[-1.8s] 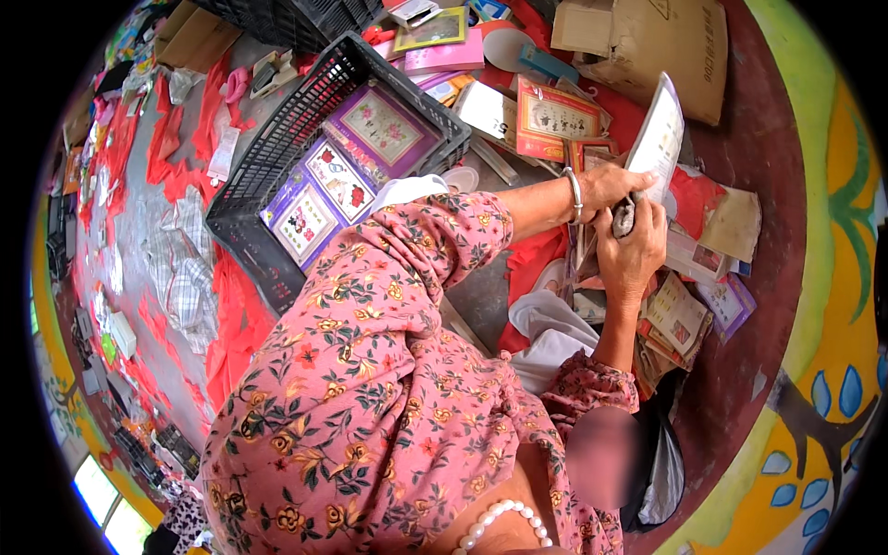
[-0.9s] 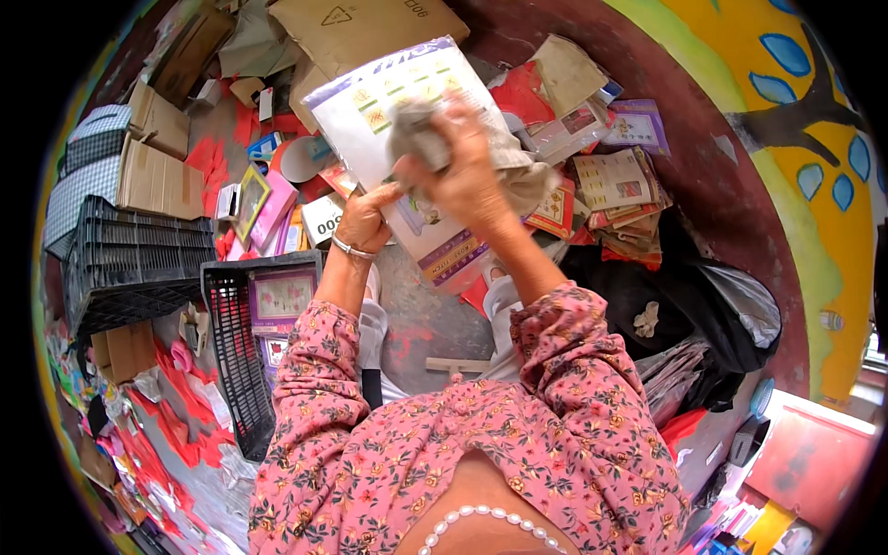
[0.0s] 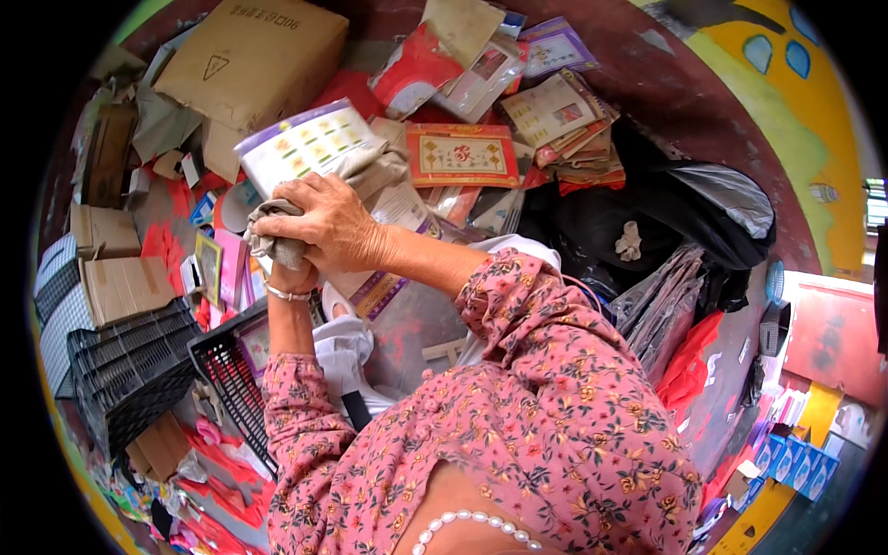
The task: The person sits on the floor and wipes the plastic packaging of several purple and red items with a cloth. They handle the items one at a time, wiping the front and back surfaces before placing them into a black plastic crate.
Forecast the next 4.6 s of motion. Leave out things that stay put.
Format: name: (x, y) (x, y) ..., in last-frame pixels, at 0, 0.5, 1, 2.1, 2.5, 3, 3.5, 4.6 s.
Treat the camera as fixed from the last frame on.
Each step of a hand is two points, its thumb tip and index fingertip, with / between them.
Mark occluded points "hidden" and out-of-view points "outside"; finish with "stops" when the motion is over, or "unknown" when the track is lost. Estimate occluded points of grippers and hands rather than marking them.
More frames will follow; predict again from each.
purple cross-stitch kit with black calligraphy: (337, 194) (298, 205) (337, 212) (332, 193) (344, 194) (361, 207) (359, 212) (348, 200)
grey-beige wiping cloth: (308, 215) (354, 253) hidden (467, 168) (333, 179) (342, 107) (509, 97) (377, 139)
left hand: (298, 221)/(297, 189) (256, 213)/(279, 201) (253, 217)/(277, 206) (292, 216)/(289, 200) (308, 213)/(308, 198) (338, 227)/(339, 217) (315, 229)/(318, 215) (307, 198)/(322, 196)
right hand: (298, 242)/(267, 229) (334, 271)/(311, 261) (378, 166)/(363, 112) (467, 93)/(467, 90) (314, 216)/(299, 195) (348, 115)/(341, 100) (536, 55)/(540, 54) (394, 75)/(373, 70)

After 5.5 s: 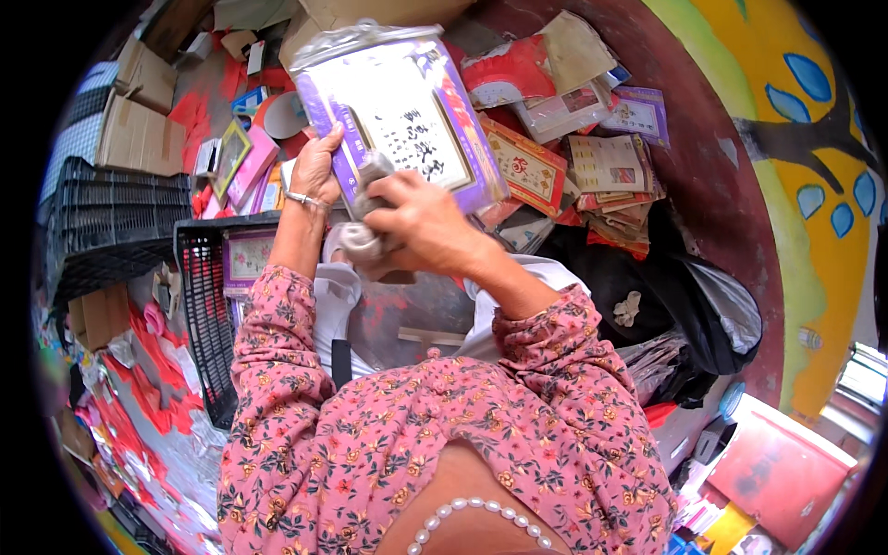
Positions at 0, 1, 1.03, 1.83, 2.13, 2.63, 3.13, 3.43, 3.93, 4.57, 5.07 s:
purple cross-stitch kit with black calligraphy: (400, 128) (412, 71) (414, 71) (409, 85) (384, 85) (368, 89) (377, 74) (372, 69) (395, 63) (334, 118) (358, 102)
grey-beige wiping cloth: (369, 219) (531, 138) (532, 139) (481, 158) (474, 163) (415, 129) (548, 132) (521, 131) (505, 173) (404, 156) (451, 149)
left hand: (344, 125)/(354, 119) (331, 114)/(337, 101) (332, 114)/(337, 102) (345, 131)/(376, 110) (355, 134)/(362, 120) (358, 135)/(362, 122) (340, 132)/(348, 113) (349, 134)/(355, 111) (384, 142)/(390, 115) (272, 114)/(353, 84) (328, 147)/(350, 117)
right hand: (399, 230)/(389, 207) (604, 118)/(525, 84) (595, 120)/(522, 85) (483, 114)/(474, 101) (514, 104)/(491, 101) (433, 160)/(421, 145) (565, 111)/(564, 102) (591, 108)/(519, 82) (511, 132)/(493, 111) (406, 191)/(401, 164) (471, 165)/(460, 137)

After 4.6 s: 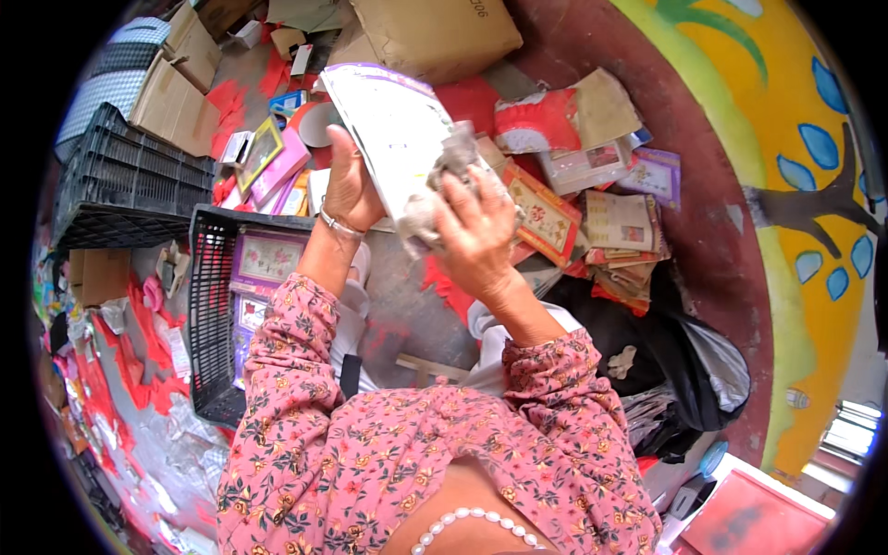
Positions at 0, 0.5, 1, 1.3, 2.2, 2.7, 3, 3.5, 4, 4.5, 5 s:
purple cross-stitch kit with black calligraphy: (395, 146) (413, 133) (462, 189) (471, 201) (227, 388) (284, 343) (285, 340) (287, 335) (286, 327) (266, 332) hidden
grey-beige wiping cloth: (444, 191) (486, 192) (420, 149) (579, 143) (532, 173) (523, 178) (528, 178) (520, 186) (514, 193) (492, 180) (414, 172)
left hand: (327, 126)/(406, 114) (373, 169)/(396, 144) (434, 218)/(445, 181) (439, 227)/(452, 190) (205, 363)/(170, 354) (297, 376)/(295, 382) (321, 374)/(317, 384) (310, 360)/(313, 369) (287, 360)/(286, 362) (246, 241)/(239, 224) (394, 177)/(408, 180)
right hand: (441, 225)/(441, 199) (502, 210)/(497, 182) (457, 160)/(440, 134) (578, 143)/(593, 128) (543, 139)/(557, 127) (528, 146)/(534, 136) (533, 155)/(535, 148) (526, 166)/(524, 158) (522, 173)/(529, 163) (506, 161)/(505, 154) (404, 186)/(416, 188)

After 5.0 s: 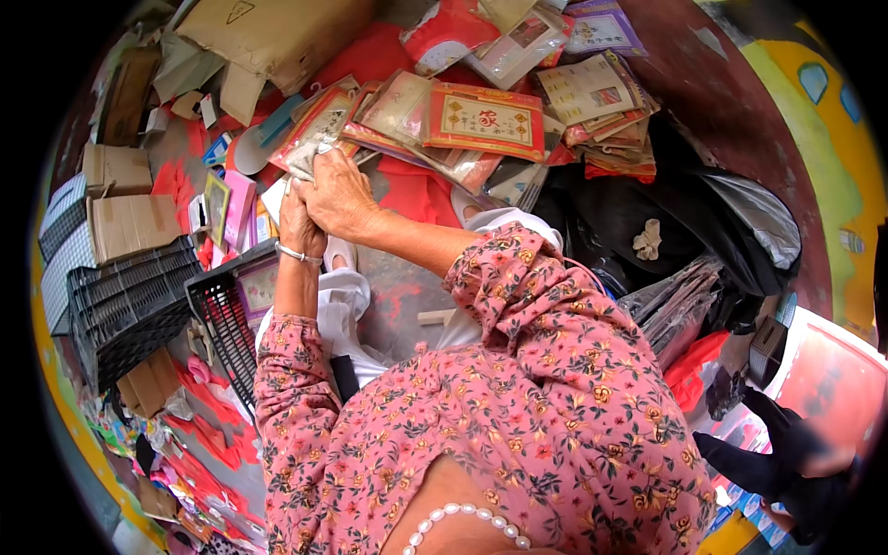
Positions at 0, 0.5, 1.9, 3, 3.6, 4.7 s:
grey-beige wiping cloth: (311, 157) (333, 170) (380, 226) (376, 228) (323, 212) (381, 232)
red and gold cross-stitch kit: (483, 121) (483, 121) (481, 109) (605, 104) (527, 136) (525, 126)
left hand: (298, 172)/(317, 164) (293, 155)/(310, 140) (356, 190)/(365, 191) (372, 203)/(371, 201) (292, 178)/(299, 178) (370, 215)/(368, 221)
right hand: (298, 180)/(319, 171) (352, 108)/(366, 116) (516, 137)/(516, 138) (645, 142)/(649, 138) (542, 171)/(538, 170) (410, 153)/(401, 121)

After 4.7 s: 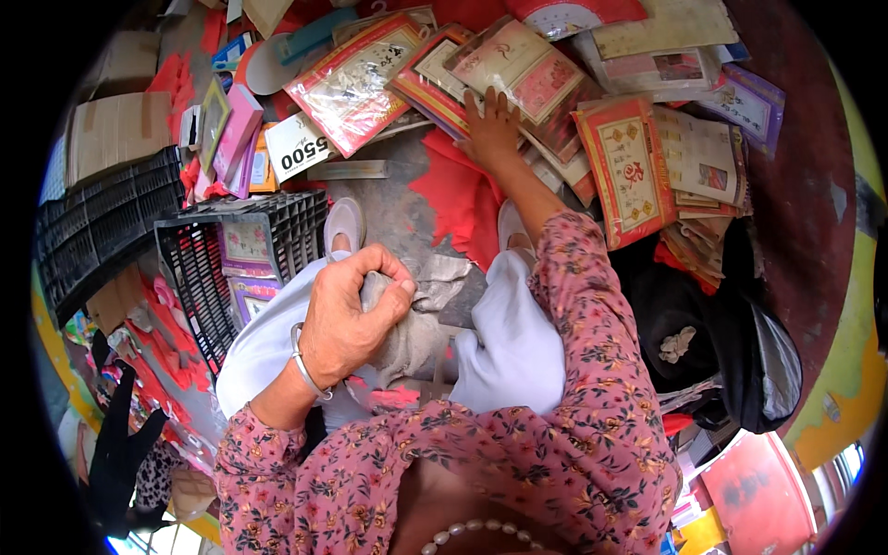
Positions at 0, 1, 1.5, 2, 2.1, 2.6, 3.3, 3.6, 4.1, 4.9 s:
grey-beige wiping cloth: (413, 319) (420, 317) (428, 357) (354, 295) (341, 297) (305, 294) (305, 380) (526, 411) (419, 144) (347, 149)
purple cross-stitch kit with rings picture: (433, 111) (459, 111) (435, 91) (144, 313) (146, 350) (145, 171) (106, 206) (107, 196) (266, 273) (359, 343)
left hand: (403, 288)/(397, 287) (414, 292)/(406, 292) (439, 309)/(435, 289) (303, 202)/(376, 155) (300, 195)/(363, 172) (274, 156)/(315, 149) (250, 173)/(298, 129) (284, 182)/(315, 142) (389, 247)/(400, 207) (436, 256)/(458, 218)
right hand: (466, 135)/(472, 92) (471, 130)/(477, 109) (520, 94)/(510, 86) (397, 200)/(369, 144) (365, 235)/(328, 186) (326, 359)/(252, 344) (366, 378)/(313, 391) unknown

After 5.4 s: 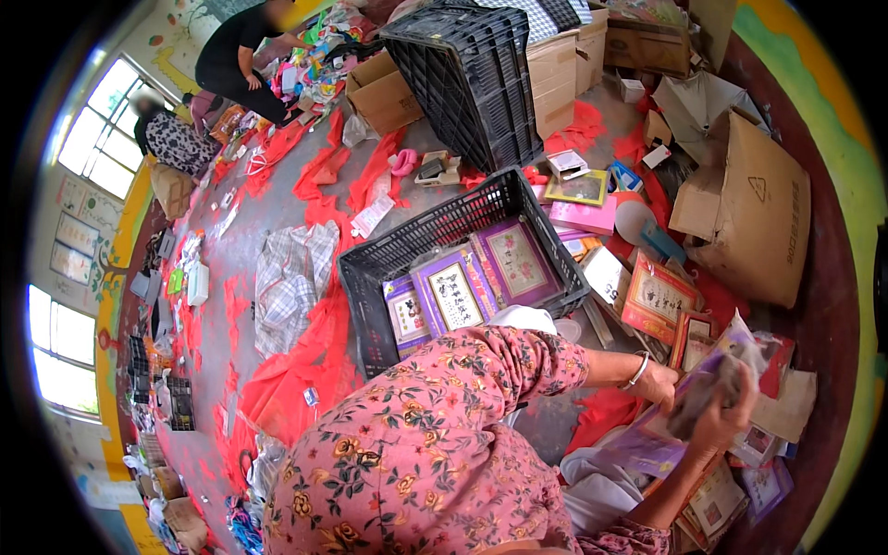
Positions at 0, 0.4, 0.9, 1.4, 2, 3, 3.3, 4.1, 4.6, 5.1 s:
grey-beige wiping cloth: (715, 386) (714, 399) (739, 417) (712, 336) (734, 412) (741, 442) (743, 445) (747, 456) (707, 384) (690, 407)
purple cross-stitch kit with rings picture: (683, 405) (676, 420) (695, 391) (677, 399) (686, 385) (699, 368) (697, 378) (724, 372) (706, 373) (699, 378)
left hand: (663, 414)/(668, 413) (661, 419)/(669, 416) (660, 386)/(677, 377) (653, 385)/(674, 378) (653, 381)/(675, 363) (688, 294)/(698, 310) (689, 294)/(698, 311) (679, 366)/(702, 345) (671, 363)/(697, 352) (688, 333)/(693, 351)
right hand: (722, 386)/(739, 362) (727, 392)/(741, 368) (762, 416)/(780, 404) (690, 361)/(691, 342) (749, 413)/(765, 398) (750, 442)/(762, 434) (744, 421)/(739, 407) (782, 456)/(781, 445) (684, 376)/(703, 359) (637, 395)/(655, 378)

